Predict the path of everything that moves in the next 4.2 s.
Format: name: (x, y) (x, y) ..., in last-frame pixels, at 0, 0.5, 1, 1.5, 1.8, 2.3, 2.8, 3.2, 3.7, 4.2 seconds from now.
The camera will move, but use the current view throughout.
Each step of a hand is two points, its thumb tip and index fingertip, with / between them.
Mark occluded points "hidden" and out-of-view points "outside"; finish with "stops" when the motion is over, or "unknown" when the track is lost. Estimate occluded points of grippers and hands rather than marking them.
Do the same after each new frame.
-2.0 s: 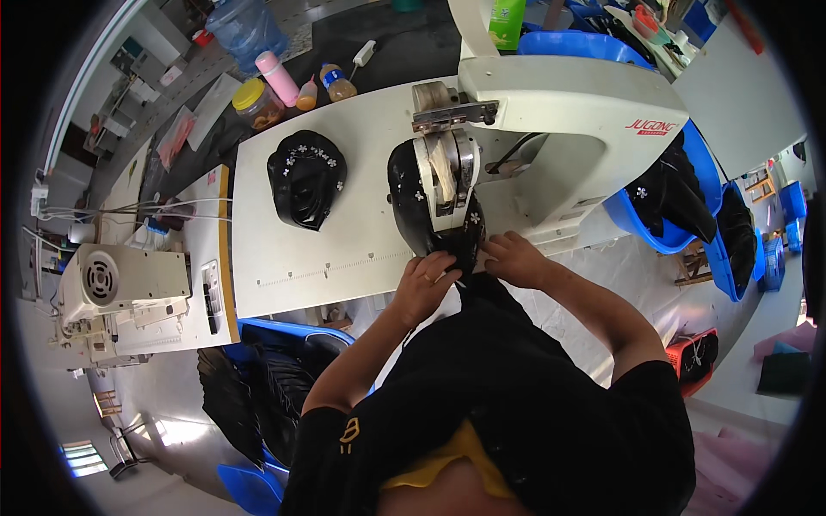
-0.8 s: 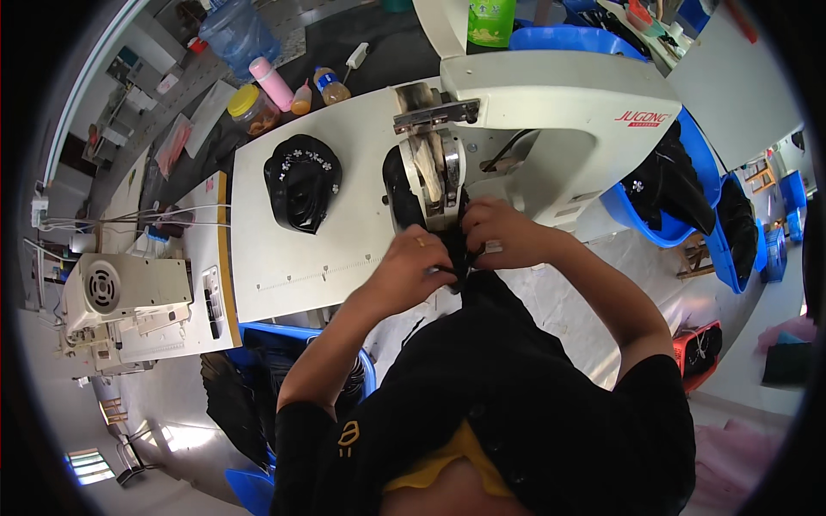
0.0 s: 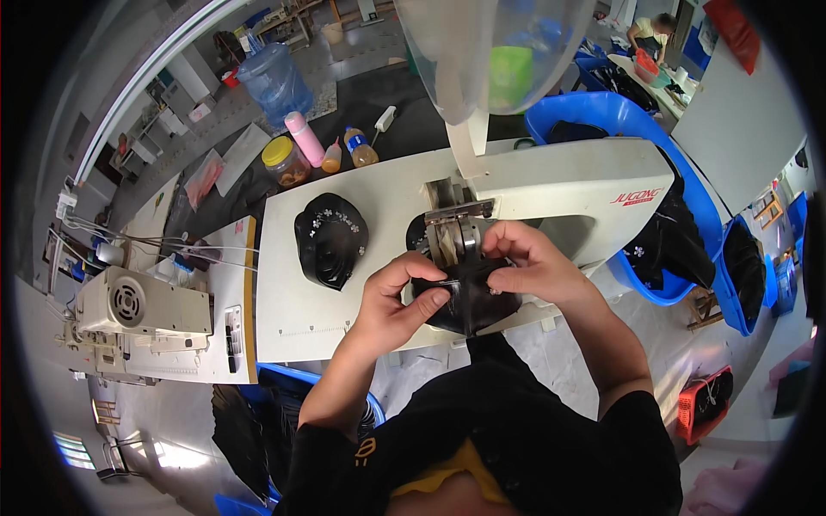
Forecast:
black shoe upper with white flowers: (467, 297) (465, 253) (409, 198) (327, 251) (328, 239) stops
black shoe upper with white flowers: hidden (433, 305) (433, 305) (433, 305) (389, 282) (432, 282) (442, 291) (469, 306) (464, 253) (412, 213)
left hand: (447, 297)/(439, 281) (426, 236)/(408, 230) (417, 160)/(409, 162) (357, 300)/(353, 287) (346, 285)/(340, 256) (459, 332)/(465, 320) (461, 332)/(460, 322) (443, 289)/(438, 296) (415, 225)/(401, 229) (413, 154)/(417, 169)
right hand: (487, 277)/(494, 265) (502, 214)/(492, 194) (456, 144)/(447, 135) (495, 245)/(492, 240) (495, 315)/(484, 309) (490, 315)/(480, 304) (493, 319)/(490, 314) (482, 285)/(489, 276) (501, 212)/(490, 191) (472, 152)/(459, 145)

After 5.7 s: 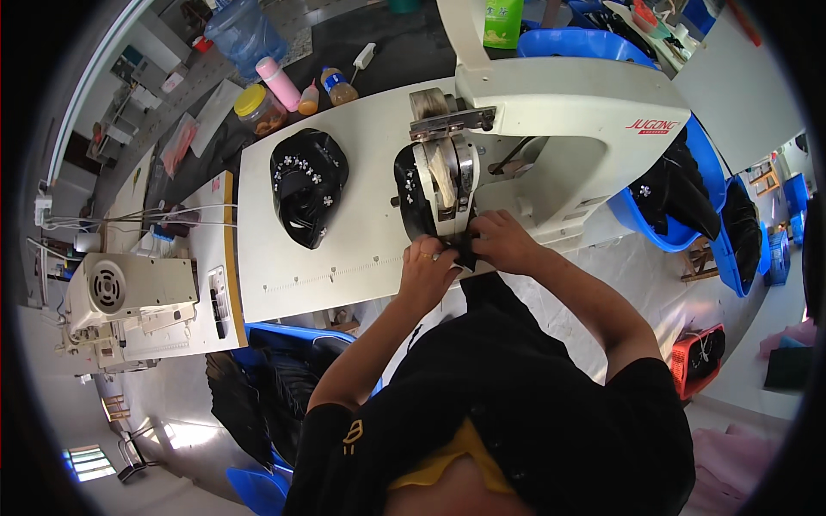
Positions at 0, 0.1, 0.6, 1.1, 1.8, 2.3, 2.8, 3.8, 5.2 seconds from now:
black shoe upper with white flowers: (422, 217) (430, 224) (459, 242) (462, 178) (456, 184) (473, 256) (455, 267) (440, 159) (300, 198)
left hand: (453, 271)/(454, 255) (456, 272)/(454, 255) (442, 237)/(437, 230) (409, 170)/(386, 177) (400, 150)/(378, 162) (440, 224)/(430, 209) (450, 264)/(435, 250) (400, 138)/(376, 141) (349, 242)/(336, 208)
right hand: (482, 256)/(477, 249) (484, 257)/(479, 250) (485, 208)/(491, 199) (500, 141)/(489, 117) (496, 129)/(477, 115) (496, 180)/(495, 184) (487, 254)/(501, 235) (490, 119)/(474, 107) (481, 237)/(468, 206)

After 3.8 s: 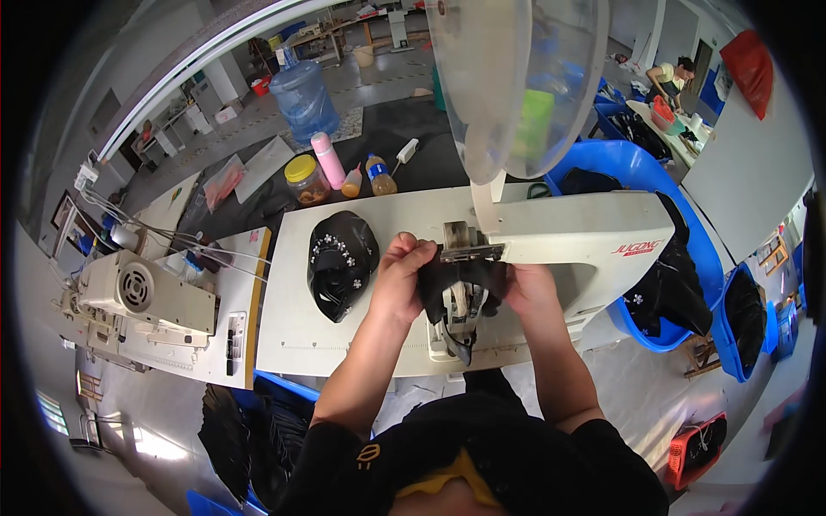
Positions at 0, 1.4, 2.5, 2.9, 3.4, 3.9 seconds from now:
black shoe upper with white flowers: (460, 275) (337, 275) (326, 272) (326, 272) hidden hidden
black shoe upper with white flowers: (457, 341) (457, 341) (440, 277) (351, 247) (338, 283) (341, 271)
left hand: (431, 247)/(412, 246) (370, 322)/(364, 290) (424, 240)/(419, 225) (351, 275)/(363, 263) (365, 329)/(345, 302) (366, 298)/(349, 269)
right hand: (505, 238)/(494, 226) (487, 336)/(479, 308) (511, 238)/(501, 226) (494, 221)/(480, 221) (497, 378)/(499, 378) (524, 427)/(528, 418)

